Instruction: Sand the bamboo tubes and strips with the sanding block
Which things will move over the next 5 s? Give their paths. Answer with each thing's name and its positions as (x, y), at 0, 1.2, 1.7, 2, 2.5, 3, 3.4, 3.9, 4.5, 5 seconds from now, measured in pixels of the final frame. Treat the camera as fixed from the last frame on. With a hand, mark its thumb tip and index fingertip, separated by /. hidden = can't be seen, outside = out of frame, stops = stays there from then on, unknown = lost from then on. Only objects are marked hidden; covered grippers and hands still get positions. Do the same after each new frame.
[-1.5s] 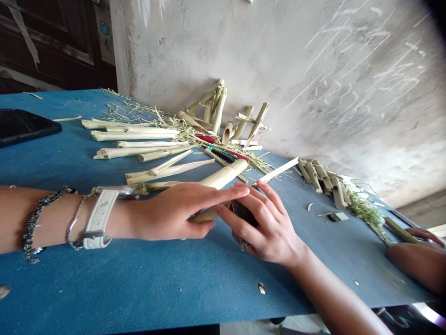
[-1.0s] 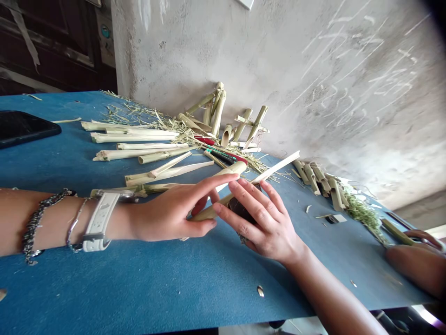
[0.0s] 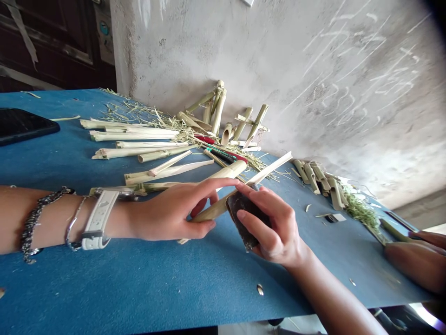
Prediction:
dark sanding block: (245, 216) (249, 192) (254, 187) (263, 181) (261, 182) (258, 196) (250, 206) (261, 196) (268, 191) (268, 190)
left hand: (210, 219)/(239, 182) (212, 214)/(230, 181) (211, 217)/(229, 185) (211, 218)/(229, 187) (211, 217)/(230, 185) (210, 219)/(231, 187) (210, 216)/(232, 186) (208, 217)/(229, 187) stops
right hand: (243, 221)/(236, 220) (246, 195)/(234, 181) (253, 189)/(243, 173) (262, 185)/(253, 167) (263, 188)/(250, 170) (257, 193)/(242, 180) (248, 211)/(228, 200) (260, 197)/(239, 184) (269, 191)/(247, 177) (268, 190)/(248, 174)

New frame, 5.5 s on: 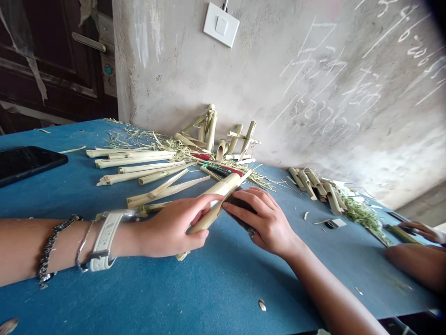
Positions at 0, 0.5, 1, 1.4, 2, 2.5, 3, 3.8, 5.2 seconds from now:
dark sanding block: (242, 211) (259, 190) (245, 204) (254, 199) (252, 202) (246, 217) (247, 217) (255, 214) (255, 211)
right hand: (241, 215)/(223, 206) (265, 198)/(245, 178) (246, 208)/(227, 199) (251, 198)/(239, 186) (250, 202)/(241, 187) (243, 213)/(230, 202) (243, 219)/(229, 209) (247, 216)/(241, 214) (253, 206)/(247, 200)

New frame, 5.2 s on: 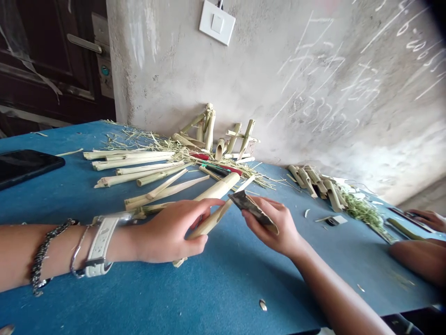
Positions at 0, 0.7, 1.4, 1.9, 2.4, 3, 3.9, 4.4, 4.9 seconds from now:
dark sanding block: (254, 210) (264, 198) (293, 178) (298, 178) (296, 178) (291, 177) (292, 177) (289, 177) (284, 178)
slim notched bamboo tube with tapered end: (215, 219) (213, 218) (236, 215) (266, 242) stops
left hand: (202, 234)/(224, 206) (200, 230)/(226, 208) (208, 232)/(221, 208) (267, 195)/(266, 187) (266, 186)/(257, 190) (262, 186)/(254, 193) (263, 189)/(260, 192) (246, 187)/(239, 190) unknown
right hand: (252, 204)/(246, 199) (259, 200)/(253, 191) (292, 179)/(276, 180) (297, 179)/(279, 178) (295, 179)/(276, 183) (291, 179)/(273, 184) (290, 179)/(275, 184) (288, 178)/(274, 182) (281, 178)/(270, 178)

